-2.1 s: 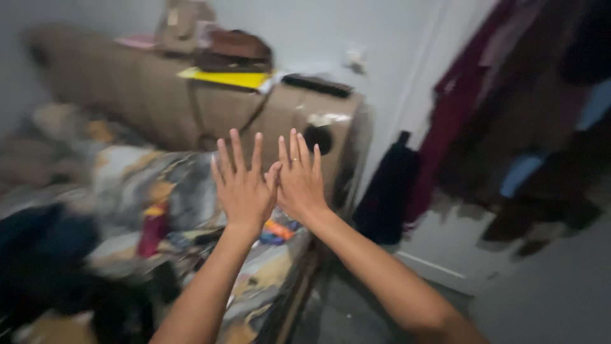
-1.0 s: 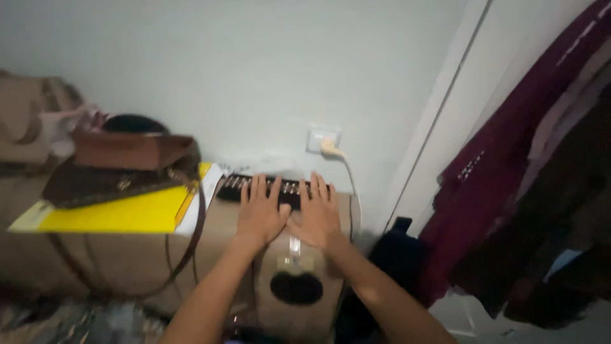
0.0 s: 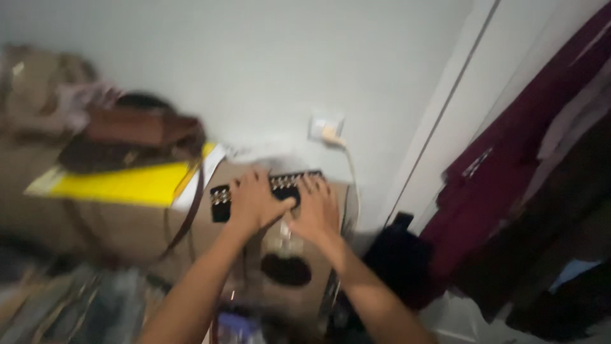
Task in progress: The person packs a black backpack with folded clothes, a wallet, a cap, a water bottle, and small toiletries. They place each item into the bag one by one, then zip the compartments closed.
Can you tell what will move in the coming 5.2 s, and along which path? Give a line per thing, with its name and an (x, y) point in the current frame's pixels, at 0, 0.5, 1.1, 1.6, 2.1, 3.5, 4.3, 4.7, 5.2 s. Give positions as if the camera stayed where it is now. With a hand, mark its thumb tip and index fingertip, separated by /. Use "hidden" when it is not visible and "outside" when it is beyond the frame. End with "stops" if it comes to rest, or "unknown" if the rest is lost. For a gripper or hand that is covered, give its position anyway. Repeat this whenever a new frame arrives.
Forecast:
black studded wallet: (267, 196) (257, 277) outside outside outside hidden hidden hidden hidden
left hand: (294, 202)/(267, 166) (265, 292)/(224, 291) outside unknown
right hand: (289, 209)/(301, 176) (260, 290)/(322, 248) outside outside outside outside/(414, 295) outside outside outside

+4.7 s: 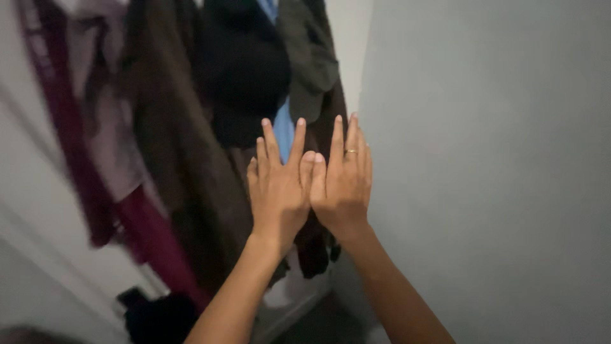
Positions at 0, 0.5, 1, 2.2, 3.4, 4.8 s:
olive green cap: (309, 59) (309, 59) (327, 55) outside hidden hidden
left hand: (310, 157)/(297, 122) (338, 104)/(330, 88) (349, 93)/(347, 88) unknown
right hand: (317, 158)/(342, 120) (344, 95)/(380, 59) (378, 85)/(389, 53) outside unknown

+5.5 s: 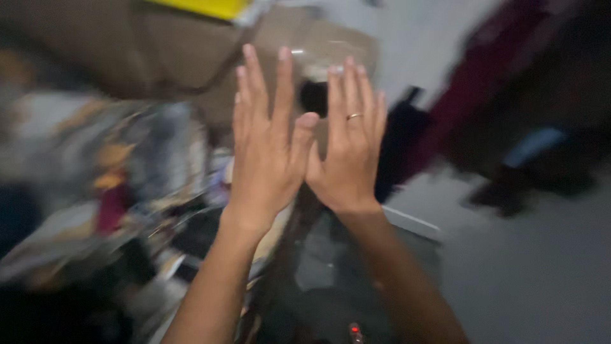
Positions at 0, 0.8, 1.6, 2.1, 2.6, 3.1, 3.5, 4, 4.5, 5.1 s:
black cap: hidden outside outside outside outside (254, 242) outside outside outside outside
left hand: (315, 115)/(281, 54) outside outside outside (593, 37)/(576, 27) (247, 330)/(240, 307) outside outside outside outside
right hand: (307, 121)/(336, 69) outside outside outside (568, 23)/outside (317, 236)/(273, 190) (141, 319)/(107, 298) outside outside outside

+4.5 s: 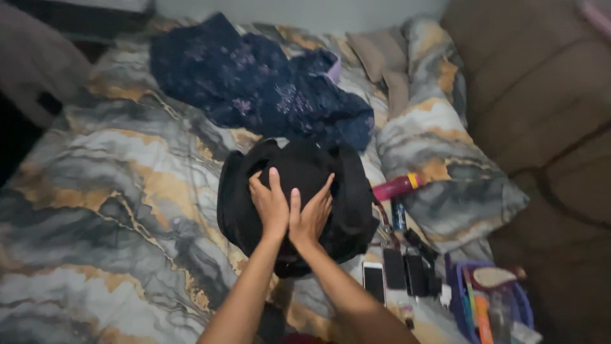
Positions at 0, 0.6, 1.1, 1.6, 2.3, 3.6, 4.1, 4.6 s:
black cap: (296, 182) (312, 200) (311, 204) (308, 208) stops
black backpack: (296, 208) (296, 208) (296, 208) (296, 208) (294, 207) (302, 207) (306, 228) (298, 239)
left hand: (274, 174)/(262, 174) (305, 204)/(285, 193) (309, 214)/(289, 201) (320, 186)/(301, 170) (346, 212)/(336, 202) (332, 220)/(320, 220) (317, 231)/(311, 236) (260, 246)/(258, 244)
right hand: (294, 193)/(333, 178) (310, 222)/(334, 206) (308, 239)/(330, 214) (321, 223)/(341, 187) (338, 198)/(333, 168) (356, 235)/(351, 236) (348, 264)/(350, 238) (344, 287)/(337, 238)

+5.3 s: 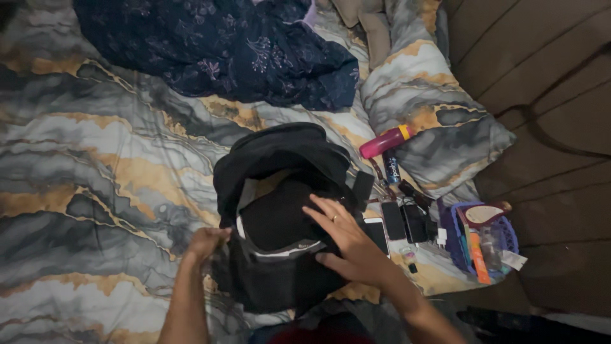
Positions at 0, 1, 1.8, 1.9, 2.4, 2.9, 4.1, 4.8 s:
black backpack: (284, 218) (259, 215) (243, 220) (243, 221) (242, 219) (241, 218) (250, 220) (251, 219)
left hand: (233, 228)/(229, 237) (188, 218)/(186, 218) (161, 240)/(159, 243) (161, 242)/(163, 242) (160, 239)/(163, 243) (155, 242)/(161, 243) (171, 237)/(176, 237) (235, 221)/(233, 222)
right hand: (318, 258)/(306, 209) (336, 209)/(329, 203) (317, 214)/(321, 214) (315, 211)/(323, 210) (313, 211)/(320, 207) (311, 210)/(317, 206) (330, 201)/(332, 212) (247, 219)/(263, 235)

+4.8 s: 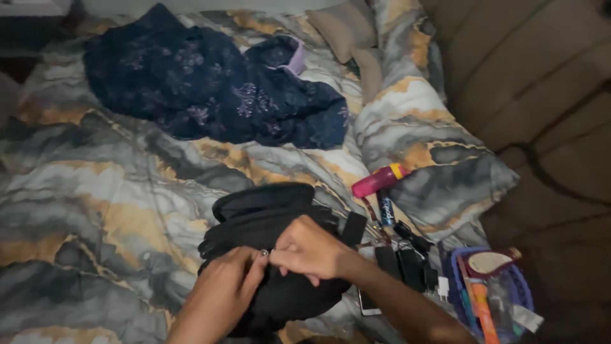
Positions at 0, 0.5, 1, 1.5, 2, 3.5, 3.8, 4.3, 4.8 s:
black backpack: (275, 256) (260, 241) (260, 241) (260, 241) (260, 241) (306, 230) (328, 230) (374, 266) (370, 275)
pink water bottle with yellow strap: (379, 180) (379, 180) (395, 164) (392, 172) (387, 174) (121, 297) (167, 248) (224, 267) (222, 282)
left hand: (261, 259)/(258, 260) (329, 232)/(303, 223) (398, 166)/(393, 155) (388, 170)/(385, 161) (395, 180)/(383, 161) (111, 329)/(77, 301) (159, 278)/(131, 249) (230, 293)/(232, 289) (224, 286)/(229, 283)
right hand: (272, 257)/(286, 272) (375, 188)/(371, 191) (405, 168)/(410, 164) (391, 171)/(401, 169) (383, 172)/(395, 161) outside/(62, 292) (104, 267)/(135, 242) (185, 263)/(211, 256) (192, 276)/(224, 265)

